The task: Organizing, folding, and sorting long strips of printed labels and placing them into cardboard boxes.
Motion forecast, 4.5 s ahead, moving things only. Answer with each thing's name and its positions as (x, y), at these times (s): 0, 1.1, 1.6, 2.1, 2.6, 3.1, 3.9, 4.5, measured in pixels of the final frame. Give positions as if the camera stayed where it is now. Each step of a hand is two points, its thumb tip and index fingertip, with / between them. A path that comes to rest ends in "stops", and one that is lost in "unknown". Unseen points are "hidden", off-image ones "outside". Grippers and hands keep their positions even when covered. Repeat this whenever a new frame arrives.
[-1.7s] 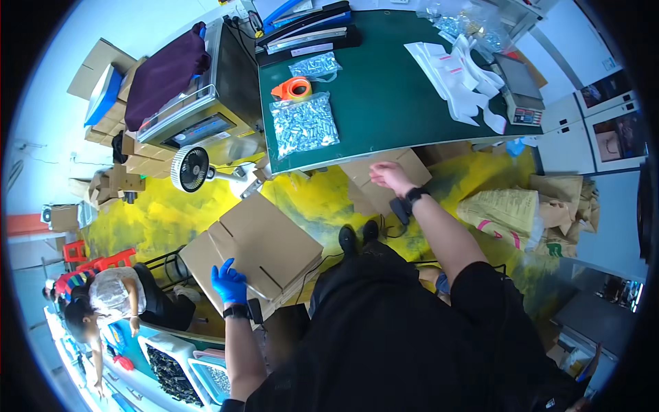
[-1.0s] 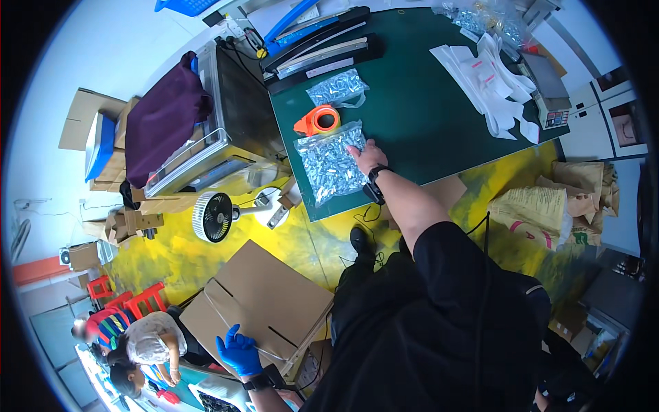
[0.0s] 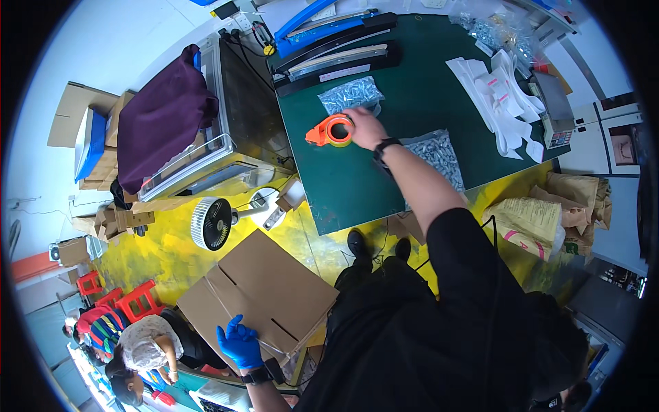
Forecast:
stack of flattened cardboard boxes: (257, 294) (269, 282) (269, 260) (269, 261) (276, 277) (280, 273) (263, 299) (269, 300)
small clear bag of metal parts: (350, 96) (341, 107) (412, 100) (428, 83) (439, 26) stops
orange tape dispenser: (333, 131) (339, 150) (339, 150) (339, 150) (339, 150) (338, 151) (239, 72) outside
thin white packing strap: (227, 309) (233, 306) (229, 280) (225, 274) (230, 293) (249, 302) (238, 320) (242, 327)
left hand: (218, 326)/(238, 318) (217, 322)/(238, 310) (214, 300)/(238, 285) (212, 300)/(237, 285) (223, 321)/(245, 305) (233, 312)/(253, 301) (229, 334)/(242, 318) (235, 338)/(245, 321)
right hand: (349, 124)/(347, 113) (356, 102)/(364, 97) (424, 96)/(431, 94) (410, 102)/(421, 76) (410, 40)/(421, 35) (352, 149)/(357, 137) (255, 75)/(247, 75) outside

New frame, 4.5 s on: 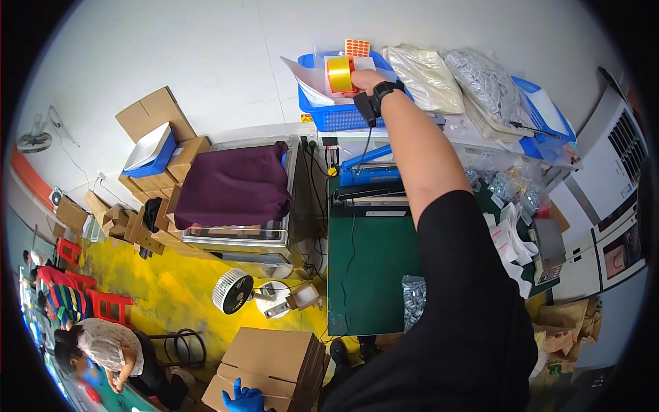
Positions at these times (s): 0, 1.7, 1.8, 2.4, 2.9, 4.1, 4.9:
stack of flattened cardboard boxes: (266, 371) (269, 363) (273, 362) (297, 368) (371, 391) (468, 387) (483, 305)
large clear bag of metal parts: (414, 301) (414, 308) (419, 311) (422, 318) (484, 346) (497, 352) (497, 352)
thin white packing strap: (232, 383) (242, 382) (244, 380) (266, 387) hidden outside (462, 326)
left hand: (221, 389)/(236, 380) (209, 355)/(226, 353) (209, 356)/(227, 353) (232, 368)/(253, 363) outside/(335, 401) (449, 408)/(451, 397) (464, 302)/(475, 300)
right hand: (341, 79)/(340, 82) (425, 319)/(420, 329) (426, 318)/(422, 327) (436, 330)/(434, 333) (489, 356)/(489, 357) (487, 359)/(477, 362) (507, 326)/(489, 329)

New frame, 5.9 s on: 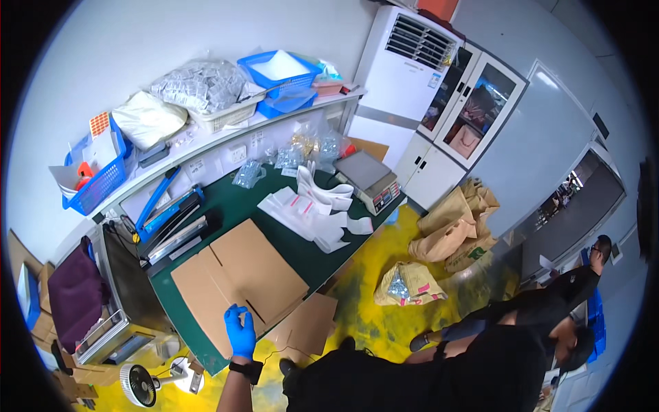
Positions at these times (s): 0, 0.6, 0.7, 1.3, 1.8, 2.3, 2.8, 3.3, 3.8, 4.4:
small black snips: hidden hidden hidden hidden hidden (344, 86) (337, 85) (363, 124) (374, 176) (318, 261)
left hand: (247, 314)/(242, 310) (248, 332)/(254, 330) (253, 328)/(259, 328) (291, 312)/(295, 314) (307, 280)/(312, 281) (324, 314)/(318, 314) (302, 369)/(306, 365) (315, 357)/(318, 354) (310, 335)/(311, 334) (242, 318)/(237, 320)
right hand: (389, 358)/(388, 355) outside outside (400, 374)/(394, 372) (374, 178)/(373, 179) (347, 103)/(346, 102) (337, 90)/(339, 90) (370, 128)/(363, 127) (379, 185)/(370, 189) (321, 258)/(324, 270)

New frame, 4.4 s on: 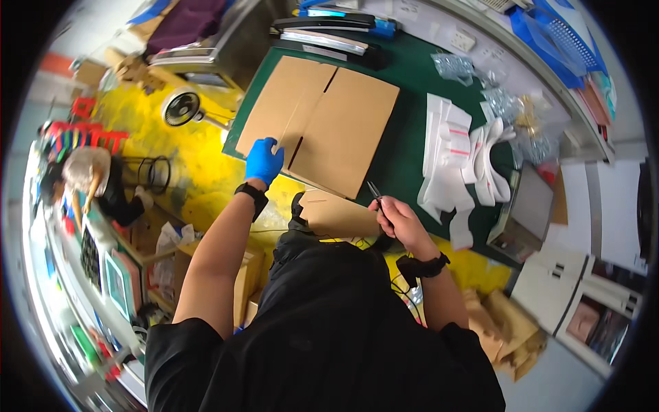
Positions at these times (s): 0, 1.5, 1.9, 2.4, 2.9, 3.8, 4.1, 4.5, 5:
small black snips: (377, 198) (300, 121) (301, 121) (297, 118) (303, 118) (534, 163) (580, 154) (594, 130) hidden
thin white packing strap: (288, 122) (302, 118) (303, 118) (302, 116) (292, 134) (249, 186) (251, 186) (256, 187) (262, 188)
left hand: (282, 147)/(277, 144) (295, 132)/(296, 134) (295, 132)/(295, 134) (295, 131)/(296, 135) (288, 139)/(289, 140) (242, 195)/(242, 199) (249, 210)/(252, 210) (241, 213)/(244, 219) (248, 211)/(257, 212)
right hand: (384, 199)/(372, 210) (302, 121)/(312, 135) (305, 121)/(315, 135) (298, 119)/(310, 134) (306, 121)/(315, 138) (533, 170)/(528, 170) (575, 157)/(576, 156) (597, 133)/(594, 132) (441, 191)/(430, 191)

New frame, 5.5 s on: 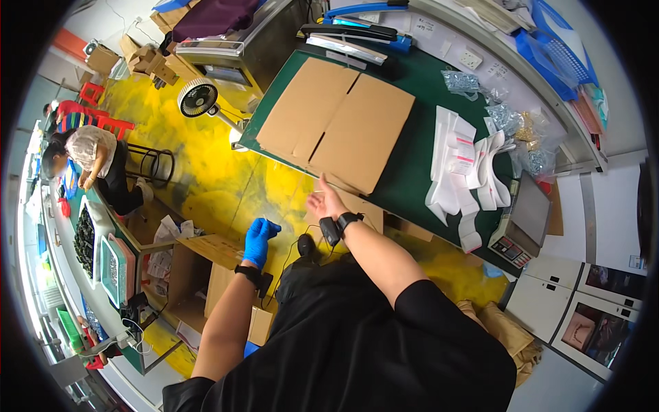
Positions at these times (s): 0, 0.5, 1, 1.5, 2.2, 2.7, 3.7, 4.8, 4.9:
thin white packing strap: (283, 214) (245, 254) (207, 267) (212, 241) (207, 265) (192, 307) hidden hidden hidden
left hand: (266, 220)/(270, 225) (191, 282)/(192, 288) (140, 255)/(145, 257) (155, 278)/(148, 279) (200, 280)/(203, 280) (208, 315)/(205, 317) (255, 203)/(268, 205) (323, 186)/(334, 193) (330, 189)/(340, 195)
right hand: (319, 175)/(311, 189) (320, 167)/(324, 177) (231, 281)/(227, 279) (236, 241)/(240, 239) (235, 236)/(225, 227) (357, 258)/(358, 253) (247, 266)/(252, 260) (310, 235)/(314, 228) (317, 234)/(323, 225)

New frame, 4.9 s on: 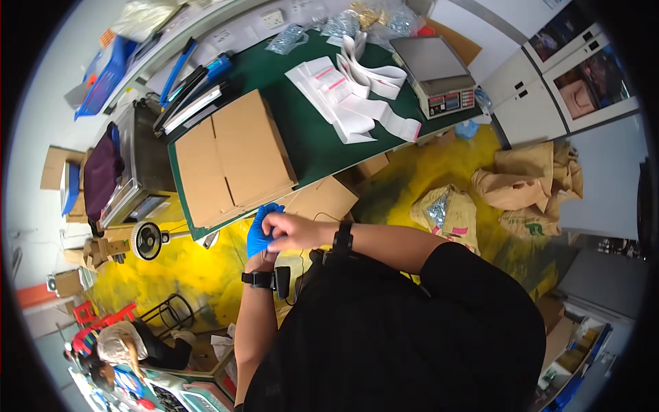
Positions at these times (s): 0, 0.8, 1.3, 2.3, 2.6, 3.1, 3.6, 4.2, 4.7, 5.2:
stack of flattened cardboard boxes: (232, 158) (232, 158) (232, 158) (238, 158) (240, 156) (247, 164) (248, 160) stops
blue rubber glove: (263, 230) (356, 161) (251, 213) (186, 200) stops
left hand: (260, 210)/(270, 206) (254, 192)/(266, 187) (241, 210)/(239, 193) (190, 180)/(205, 182) (191, 183)/(205, 183) (184, 174)/(200, 179) (187, 181)/(205, 180) (203, 183)/(194, 177) (257, 160)/(242, 144) unknown
right hand: (270, 247)/(270, 238) (371, 149)/(373, 152) (241, 194)/(240, 188) (293, 132)/(299, 139) (275, 137)/(281, 143) (273, 117)/(282, 118) (285, 137)/(298, 134) (335, 120)/(338, 121) (358, 91)/(362, 89) (364, 84)/(369, 72)

